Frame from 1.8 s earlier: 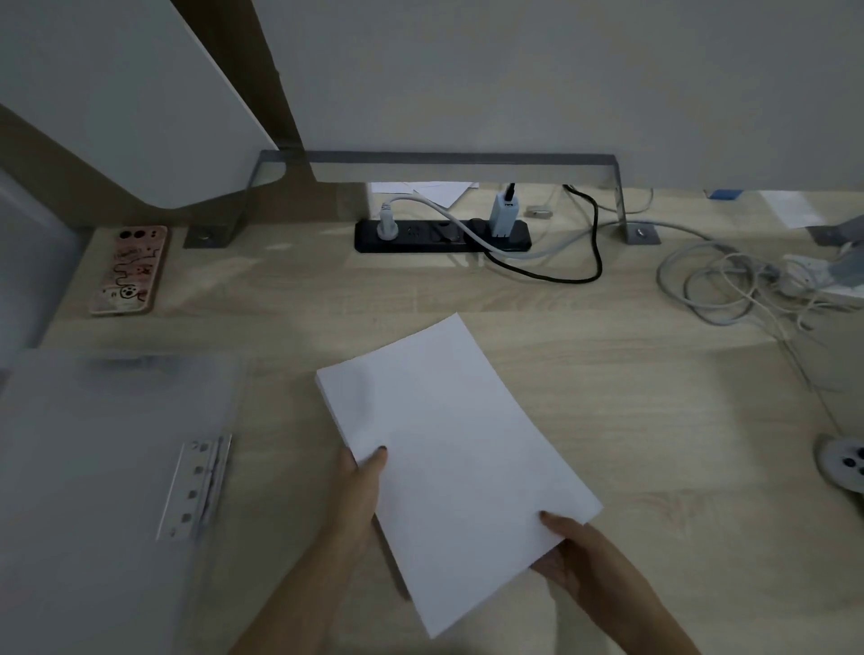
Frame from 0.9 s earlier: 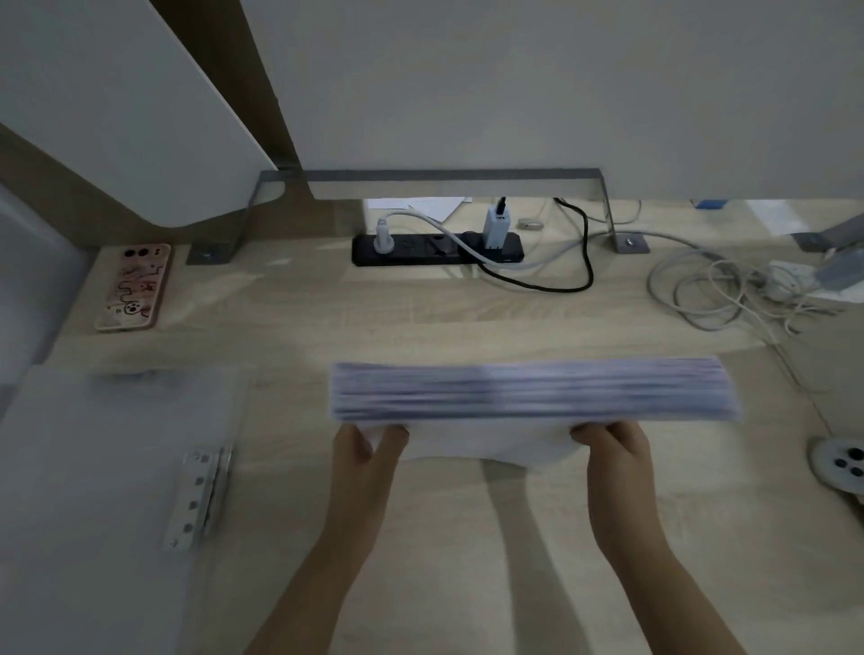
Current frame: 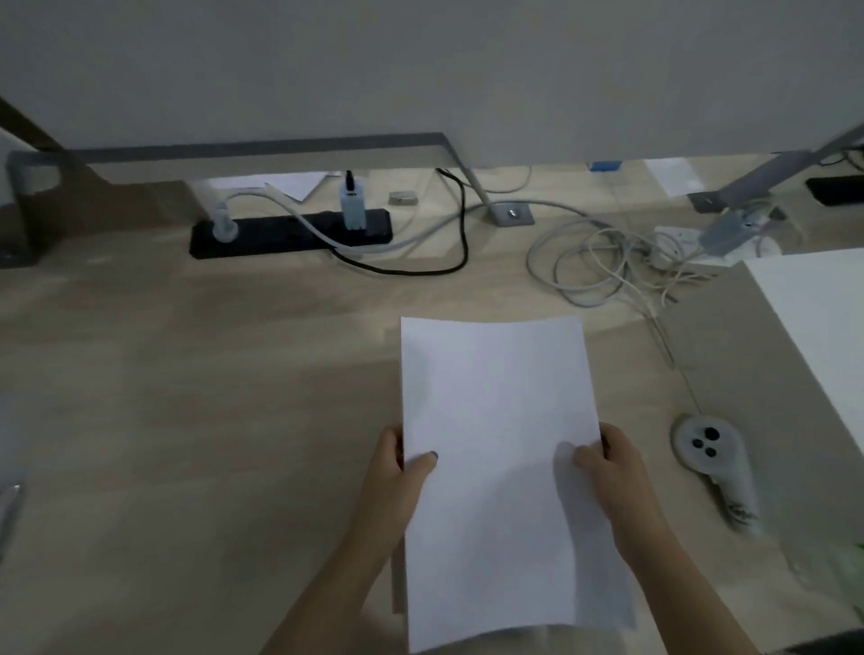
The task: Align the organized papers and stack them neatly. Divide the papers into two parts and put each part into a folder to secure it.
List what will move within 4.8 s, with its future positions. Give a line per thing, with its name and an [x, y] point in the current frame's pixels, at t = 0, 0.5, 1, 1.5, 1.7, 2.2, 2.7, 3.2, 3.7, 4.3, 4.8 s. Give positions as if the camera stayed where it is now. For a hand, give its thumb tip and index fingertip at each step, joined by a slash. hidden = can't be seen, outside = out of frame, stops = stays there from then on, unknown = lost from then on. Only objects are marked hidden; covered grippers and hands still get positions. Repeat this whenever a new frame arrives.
thick stack of white paper: [504, 475] [574, 464] [574, 463] [590, 434] stops
translucent folder with metal clips: [11, 500] [11, 500] [11, 500] [11, 500] [11, 500] [11, 500] [9, 538] [259, 468] [349, 475] [357, 468] [178, 543]
left hand: [436, 455]/[431, 437] [528, 438]/[520, 420] [530, 438]/[512, 421] [388, 456]/[388, 436] [215, 499]/[214, 483] outside outside [114, 532]/[76, 480] [246, 529]/[225, 471] [277, 508]/[262, 465] outside
right hand: [577, 451]/[568, 440] [648, 434]/[642, 424] [650, 445]/[656, 412] [510, 428]/[516, 384] [331, 461]/[328, 422] outside/[3, 544] outside/[17, 544] [285, 482]/[301, 450] [402, 489]/[420, 452] [389, 445]/[350, 436] [78, 595]/[98, 506]

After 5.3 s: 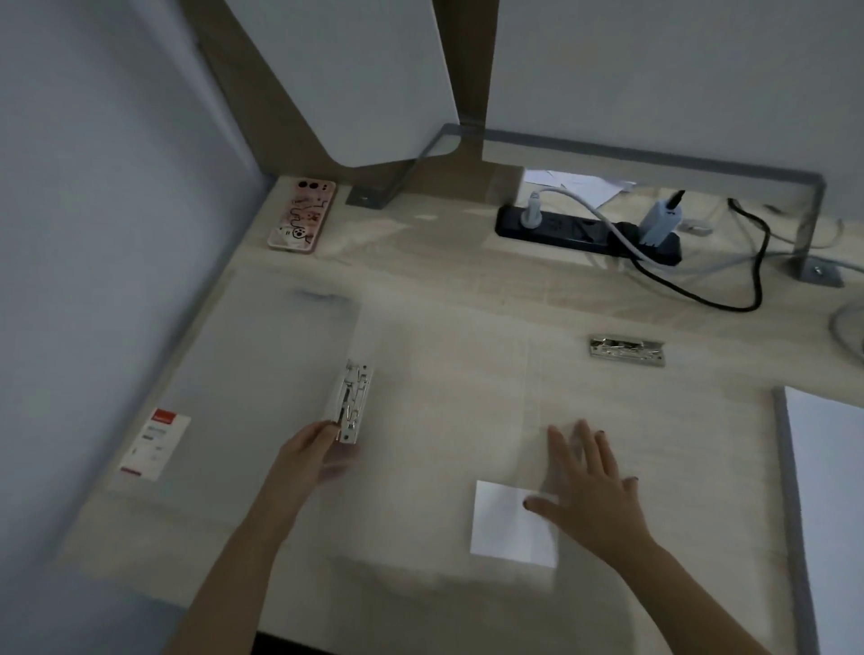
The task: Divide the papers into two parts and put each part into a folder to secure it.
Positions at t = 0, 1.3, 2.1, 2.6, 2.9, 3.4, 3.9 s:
translucent folder with metal clips: [533, 466] [534, 449] [543, 451] stops
left hand: [333, 430]/[349, 427] [342, 432]/[355, 438] [368, 345]/[391, 354] [499, 412]/[500, 376] [566, 413]/[557, 388] [563, 421]/[559, 384] [562, 420]/[558, 383]
right hand: [522, 492]/[553, 420] [520, 497]/[559, 422] [537, 523]/[579, 442] [592, 491]/[609, 444] [618, 388]/[639, 346] [617, 379]/[622, 339] [702, 344]/[702, 342]

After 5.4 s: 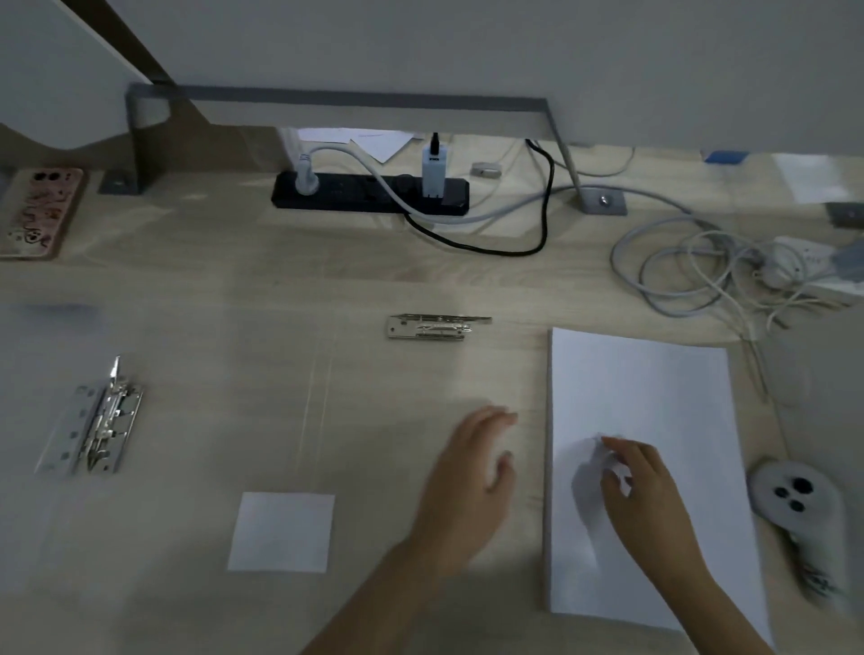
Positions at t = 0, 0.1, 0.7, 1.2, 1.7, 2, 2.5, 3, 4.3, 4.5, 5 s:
thick stack of white paper: [651, 473] [651, 473] [645, 471] [663, 483] [679, 483] [681, 484] [661, 467] stops
thin batch of white sheets: hidden hidden hidden hidden hidden hidden [682, 487] [657, 484] [416, 479] [422, 472] [423, 465]
left hand: [506, 451]/[516, 413] [562, 466]/[557, 423] [572, 449]/[568, 450] [589, 465]/[589, 446] [610, 484]/[602, 446] [609, 485]/[605, 447] [581, 475]/[561, 434] [584, 453]/[560, 436] [338, 452]/[336, 439] [324, 427]/[321, 457] [330, 416]/[330, 434]
right hand: [607, 472]/[600, 442] [604, 483]/[599, 449] [603, 479]/[596, 447] [606, 462]/[598, 444] [620, 466]/[605, 450] [621, 468]/[606, 450] [624, 468]/[639, 488] [636, 478]/[615, 459] [493, 445]/[487, 460] [497, 438]/[490, 443] [499, 432]/[493, 433]

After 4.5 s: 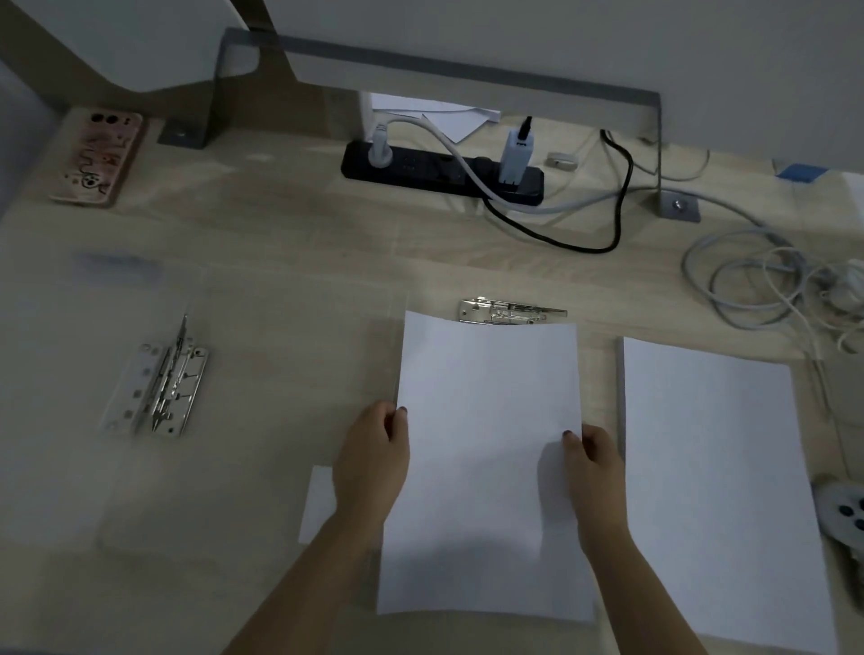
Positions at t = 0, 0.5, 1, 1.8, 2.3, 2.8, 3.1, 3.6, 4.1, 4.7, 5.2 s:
thin batch of white sheets: [489, 459] [488, 452] [494, 450] [486, 441] stops
left hand: [399, 407]/[398, 436] [401, 396]/[401, 414] [406, 390]/[401, 398] [399, 385]/[395, 394] [400, 400]/[433, 357] [441, 403]/[437, 357] [441, 402]/[437, 358] [445, 403]/[437, 358] [433, 396]/[421, 350] [498, 402]/[491, 363] [639, 440]/[648, 444]
right hand: [570, 432]/[561, 437] [572, 427]/[564, 427] [575, 426]/[573, 423] [568, 417]/[568, 415] [563, 422]/[579, 395] [549, 319]/[548, 310] [513, 302]/[505, 276] [473, 335]/[470, 279] [473, 345]/[480, 282] [676, 459]/[664, 432] [667, 464]/[666, 443]

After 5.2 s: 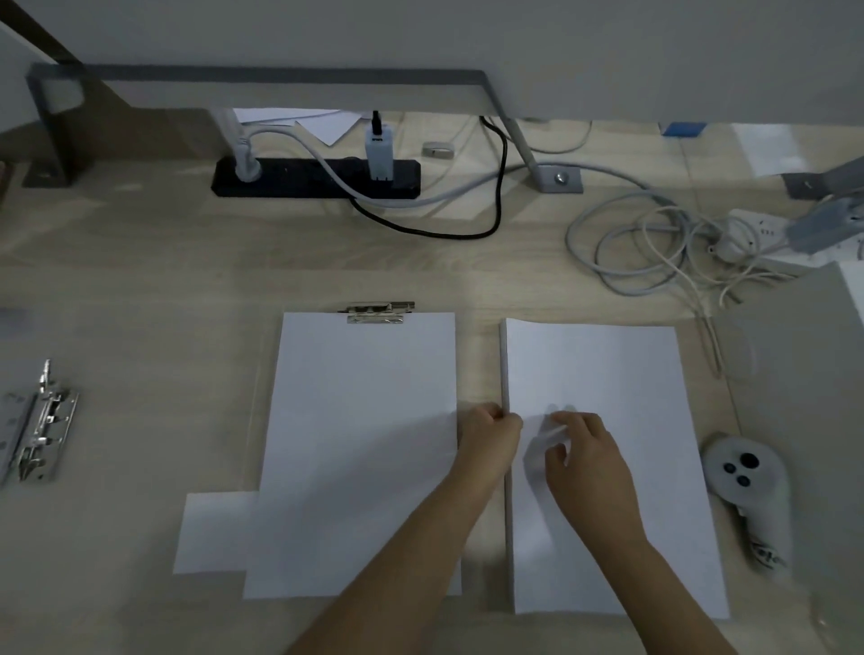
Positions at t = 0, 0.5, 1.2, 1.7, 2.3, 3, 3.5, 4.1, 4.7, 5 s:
thick stack of white paper: [607, 462] [626, 469] [641, 483] [368, 512] stops
thin batch of white sheets: hidden hidden hidden [625, 470] [599, 446] [182, 493] [149, 460] [159, 441] stops
left hand: [513, 426]/[518, 430] [521, 443]/[537, 418] [535, 449]/[549, 414] [566, 428]/[546, 423] [517, 400]/[534, 394] [61, 459]/[75, 449] outside/[29, 385] [7, 399]/[35, 373] outside/[4, 415] outside
right hand: [552, 446]/[552, 424] [531, 443]/[544, 420] [559, 450]/[556, 423] [567, 450]/[553, 428] [647, 414]/[679, 389] [271, 445]/[262, 434] [210, 431]/[206, 425] [219, 419]/[199, 429] stops

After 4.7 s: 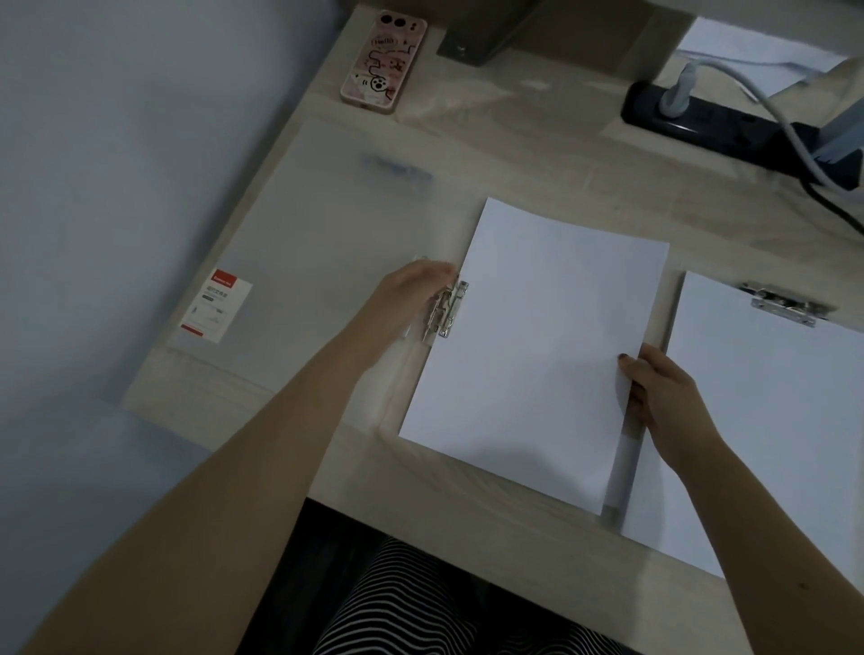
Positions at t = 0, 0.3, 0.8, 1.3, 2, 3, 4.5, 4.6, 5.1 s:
translucent folder with metal clips: [637, 389] [637, 389] [637, 389] [637, 389] [638, 395] [672, 408] [727, 415] [707, 402] [671, 391]
thin batch of white sheets: [540, 351] [542, 352] [541, 355] [541, 359] [540, 361] [612, 366] [732, 417] [711, 402] [671, 391]
left hand: [451, 276]/[459, 277] [434, 300]/[430, 308] [453, 301]/[436, 313] [450, 314]/[459, 323] [445, 344]/[446, 328] [579, 313]/[581, 327] [644, 401]/[606, 354] [620, 384]/[582, 334] [495, 323]/[489, 279]
right hand: [620, 356]/[615, 364] [620, 355]/[619, 365] [620, 353]/[610, 355] [622, 356]/[614, 361] [622, 357]/[605, 347] [619, 378]/[617, 347] [802, 473]/[817, 468] [770, 467]/[810, 464] [720, 397]/[753, 368]

